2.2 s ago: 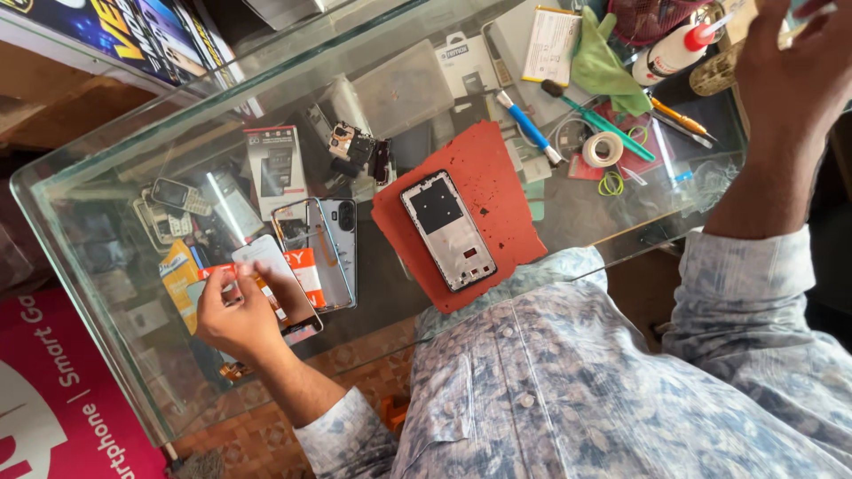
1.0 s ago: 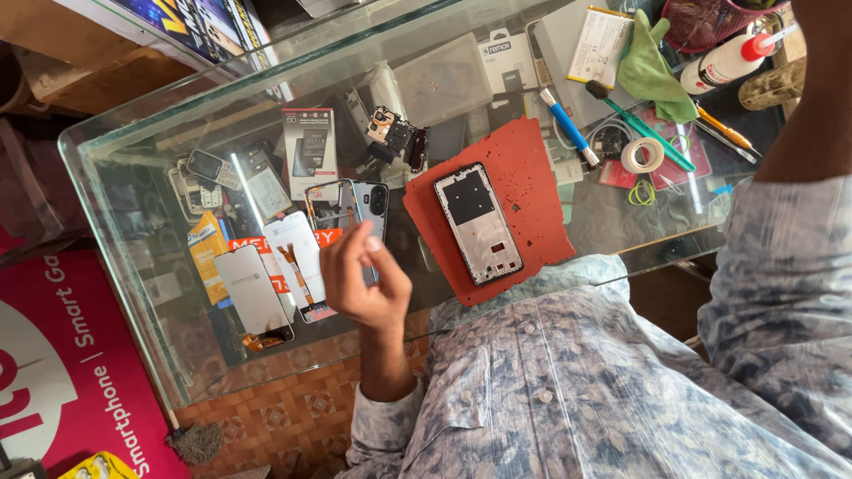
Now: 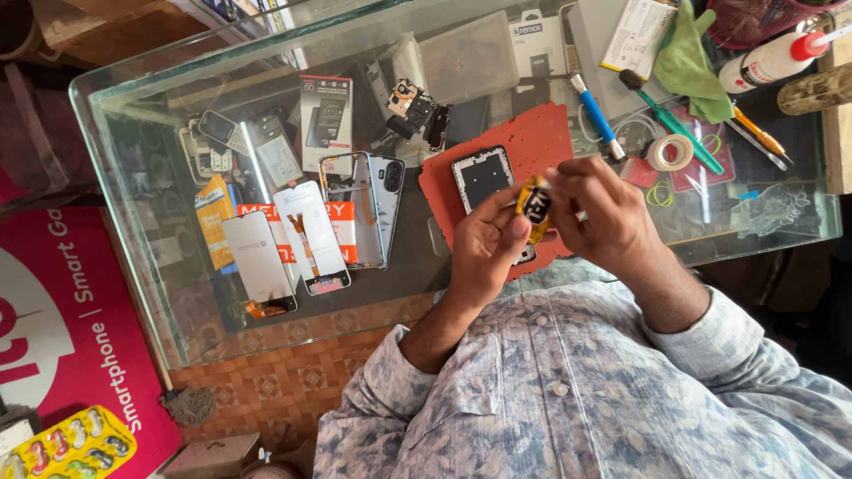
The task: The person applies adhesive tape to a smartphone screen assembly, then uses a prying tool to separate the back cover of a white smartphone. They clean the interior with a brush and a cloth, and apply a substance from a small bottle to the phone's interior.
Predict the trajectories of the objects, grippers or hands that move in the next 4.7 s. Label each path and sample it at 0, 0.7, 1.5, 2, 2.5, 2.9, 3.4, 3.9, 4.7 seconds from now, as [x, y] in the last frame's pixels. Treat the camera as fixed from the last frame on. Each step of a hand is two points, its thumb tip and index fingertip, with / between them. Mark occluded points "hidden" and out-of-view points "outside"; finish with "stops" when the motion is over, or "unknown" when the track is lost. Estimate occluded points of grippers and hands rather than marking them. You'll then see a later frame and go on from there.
yellow and black glue tube: [535, 206] [533, 211] [551, 206] [582, 218] [764, 148] [646, 174] [574, 166] [526, 154] [570, 122]
left hand: [522, 225]/[529, 193] [528, 199]/[532, 190] [521, 226]/[532, 191] [547, 183]/[525, 229] [563, 166]/[551, 174] [558, 160]/[530, 105] [494, 176]/[458, 149] [480, 172]/[475, 163] [482, 177]/[479, 153]
right hand: [556, 191]/[555, 179] [534, 218]/[540, 210] [562, 220]/[557, 202] [589, 226]/[587, 203] [752, 159]/[781, 146] [640, 186]/[645, 170] [570, 177]/[565, 153] [520, 161]/[521, 136] [563, 131]/[565, 110]

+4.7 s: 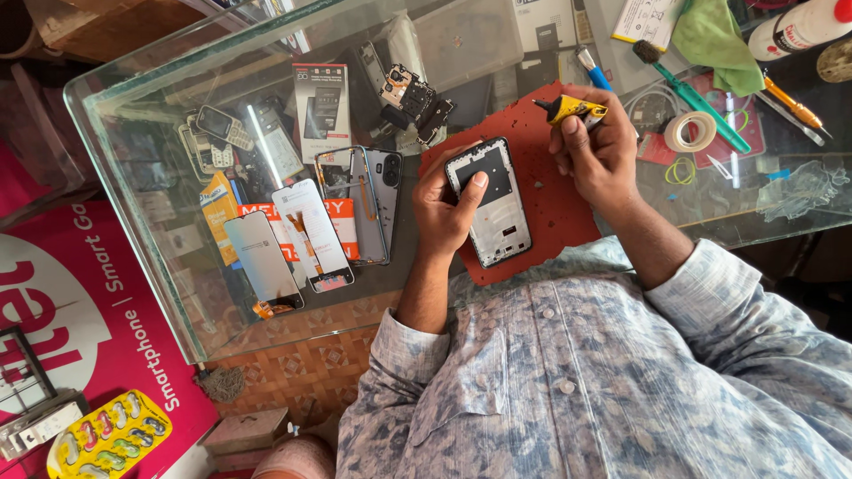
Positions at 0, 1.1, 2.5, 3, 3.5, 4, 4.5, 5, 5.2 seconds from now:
silver and black smartphone frame: [489, 202] [504, 204] [503, 203] [503, 204] [502, 205] [494, 198] [503, 198] stops
yellow and black glue tube: [576, 110] [536, 145] [536, 145] [535, 146] [535, 146] [543, 136] [536, 137] stops
left hand: [483, 174]/[479, 149] [493, 162]/[489, 149] [493, 165]/[490, 155] [493, 164]/[491, 156] [491, 166]/[490, 157] [481, 146]/[477, 133] [482, 146]/[484, 120] stops
right hand: [569, 121]/[570, 97] [528, 154]/[541, 135] [531, 154]/[543, 138] [531, 156]/[541, 139] [530, 155]/[544, 141] [545, 148]/[552, 118] [533, 148]/[547, 134] stops

